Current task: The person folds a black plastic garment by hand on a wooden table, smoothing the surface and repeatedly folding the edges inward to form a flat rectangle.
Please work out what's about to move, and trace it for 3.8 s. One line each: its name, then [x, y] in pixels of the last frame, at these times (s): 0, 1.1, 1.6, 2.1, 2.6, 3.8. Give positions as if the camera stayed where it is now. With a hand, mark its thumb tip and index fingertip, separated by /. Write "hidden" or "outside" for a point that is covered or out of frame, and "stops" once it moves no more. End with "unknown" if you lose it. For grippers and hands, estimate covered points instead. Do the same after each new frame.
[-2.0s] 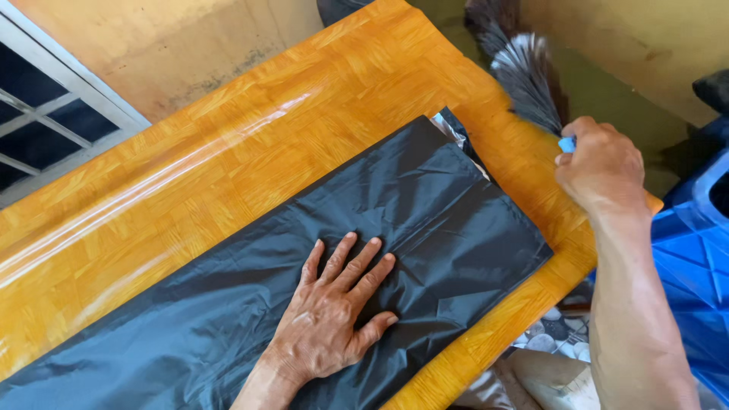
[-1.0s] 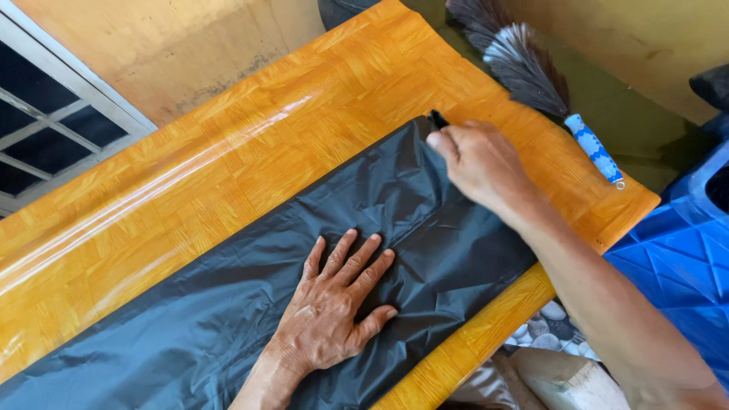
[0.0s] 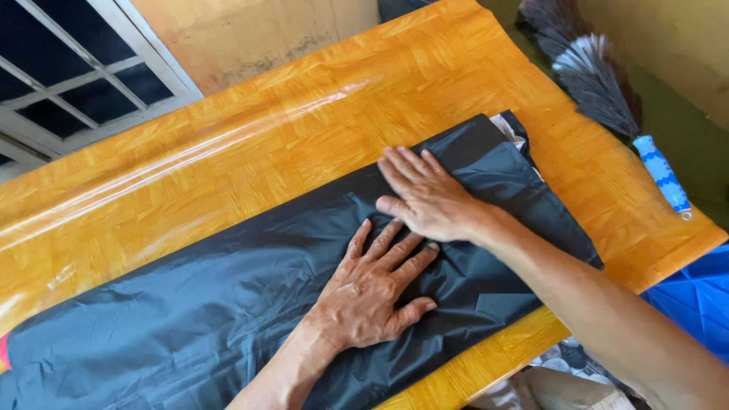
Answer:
black plastic garment: [302, 279] [312, 310] [328, 304] [325, 310] [318, 310] [318, 311]
left hand: [432, 311]/[436, 256] [425, 368]/[418, 381] [423, 382]/[425, 350] [416, 383]/[421, 354] [419, 381]/[422, 357] [418, 383]/[421, 361]
right hand: [380, 208]/[379, 165] [453, 287]/[446, 234] [461, 375]/[444, 354] [453, 381]/[437, 362] [445, 380]/[431, 357] [478, 379]/[486, 360]

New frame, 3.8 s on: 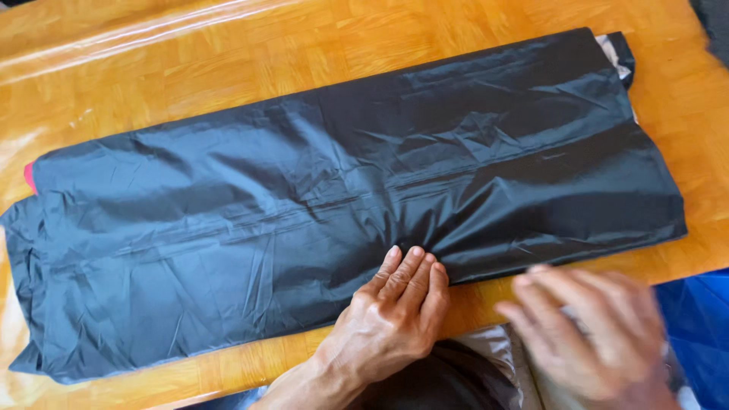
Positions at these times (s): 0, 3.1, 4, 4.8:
black plastic garment: [342, 205] [319, 210] [359, 194] [358, 179]
left hand: [435, 297]/[443, 277] [250, 381]/[260, 359] [428, 288]/[435, 279] [438, 267]/[443, 266]
right hand: [500, 307]/[516, 290] [443, 270]/[434, 278] [517, 285]/[500, 277] [662, 228]/[659, 227]

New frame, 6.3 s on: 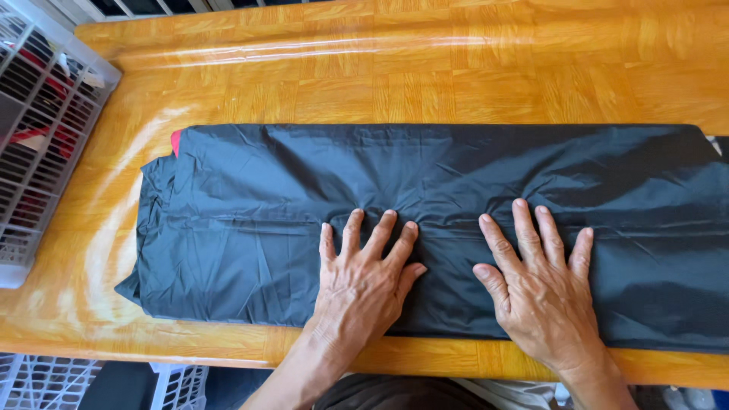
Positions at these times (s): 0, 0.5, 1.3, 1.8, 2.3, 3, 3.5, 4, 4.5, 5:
black plastic garment: [439, 228] [433, 226] [427, 227] [417, 233] [396, 204] [425, 206] [421, 180] [425, 179] [426, 173] [424, 210]
left hand: [422, 274]/[412, 231] [424, 272]/[414, 231] [427, 353]/[406, 288] [353, 337]/[365, 307] [329, 86]/[319, 84] [360, 127]/[378, 134] [465, 228]/[447, 222] [482, 262]/[448, 203] [471, 240]/[442, 192] [459, 272]/[457, 226]
right hand: [477, 279]/[484, 226] [473, 349]/[454, 330] [494, 331]/[480, 324] [507, 358]/[498, 327] [589, 79]/[587, 49] [441, 131]/[444, 113] [427, 123]/[437, 123] [425, 110]/[433, 105] [435, 149]/[441, 152] [447, 250]/[440, 244]

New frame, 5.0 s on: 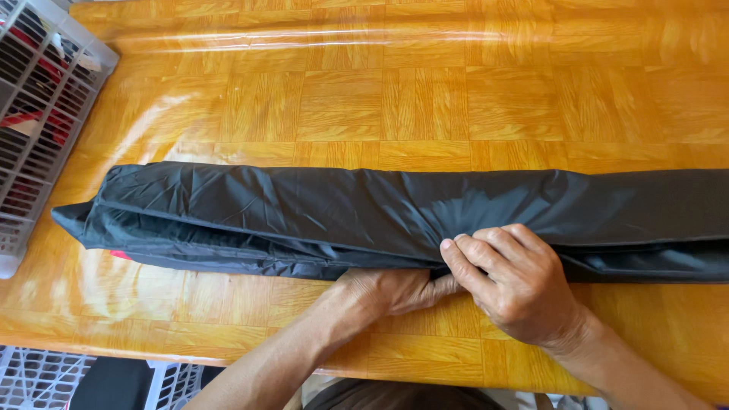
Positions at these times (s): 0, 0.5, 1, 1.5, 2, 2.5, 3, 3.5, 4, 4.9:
black plastic garment: [433, 216] [428, 221] [423, 226] [422, 222] [444, 175] [445, 168] [446, 171] [436, 185] [432, 185] [438, 173]
left hand: [467, 282]/[466, 234] [444, 289]/[430, 251] [433, 275]/[430, 261] [431, 283]/[419, 257] [459, 244]/[441, 190] [456, 245]/[445, 186] [456, 255]/[445, 191] [362, 90]/[356, 92] [350, 96]/[341, 100] [458, 236]/[438, 192]
right hand: [457, 261]/[449, 254] [464, 268]/[448, 260] [458, 281]/[450, 272] [474, 257]/[464, 251] [465, 101]/[470, 96] [445, 89]/[437, 73] [433, 112]/[429, 90] [433, 112]/[433, 89] [436, 111]/[436, 89] [435, 105]/[437, 96]

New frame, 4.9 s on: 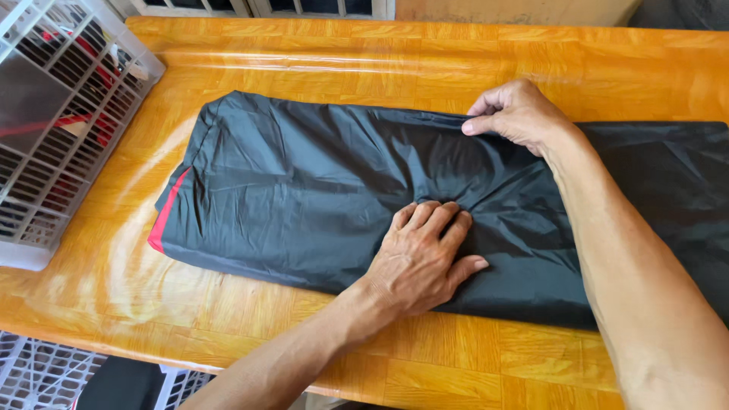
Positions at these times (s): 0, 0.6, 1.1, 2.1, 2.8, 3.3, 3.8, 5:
black plastic garment: [467, 203] [445, 247] [448, 249] [439, 246] [446, 247] [457, 244] [453, 246] [473, 245]
left hand: [488, 268]/[469, 223] [480, 323]/[482, 273] [384, 307]/[431, 323] [299, 272]/[286, 253] [453, 302]/[466, 282] [452, 291]/[456, 290] [454, 301]/[458, 293] [456, 300]/[465, 290]
right hand: [466, 136]/[468, 128] [481, 288]/[470, 299] [491, 288]/[477, 296] [479, 281]/[484, 303] [479, 285]/[489, 305] [450, 372]/[469, 348] [467, 331]/[494, 309] outside

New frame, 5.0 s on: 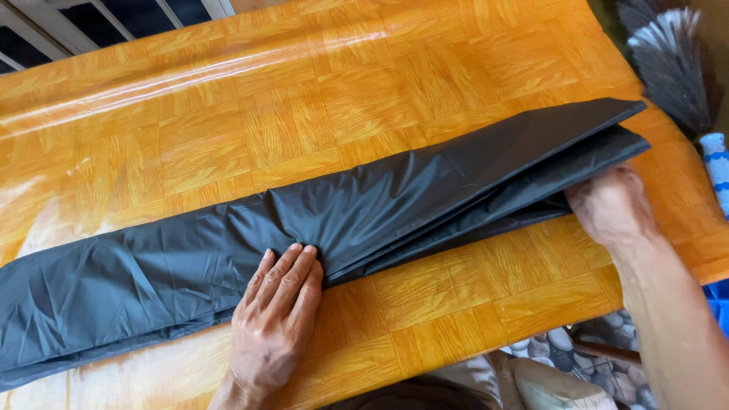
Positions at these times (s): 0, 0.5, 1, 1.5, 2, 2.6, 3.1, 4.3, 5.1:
black plastic garment: [305, 230] [304, 228] [304, 230] [297, 228] [296, 231] [300, 227] [302, 223] [289, 229] [294, 231]
left hand: [312, 289]/[321, 275] [316, 283]/[323, 273] [299, 273]/[312, 263] [287, 279]/[310, 265] [301, 283]/[309, 272] [306, 286]/[317, 269] [308, 279]/[319, 267] [300, 286]/[303, 294] [304, 285]/[309, 288]
right hand: [641, 127]/[585, 105] [535, 165]/[529, 148] [529, 245]/[553, 160] [588, 110]/[585, 119] [530, 116]/[510, 104] [555, 124]/[533, 121] [460, 255]/[461, 156] [384, 282]/[356, 267] [538, 149]/[568, 137]

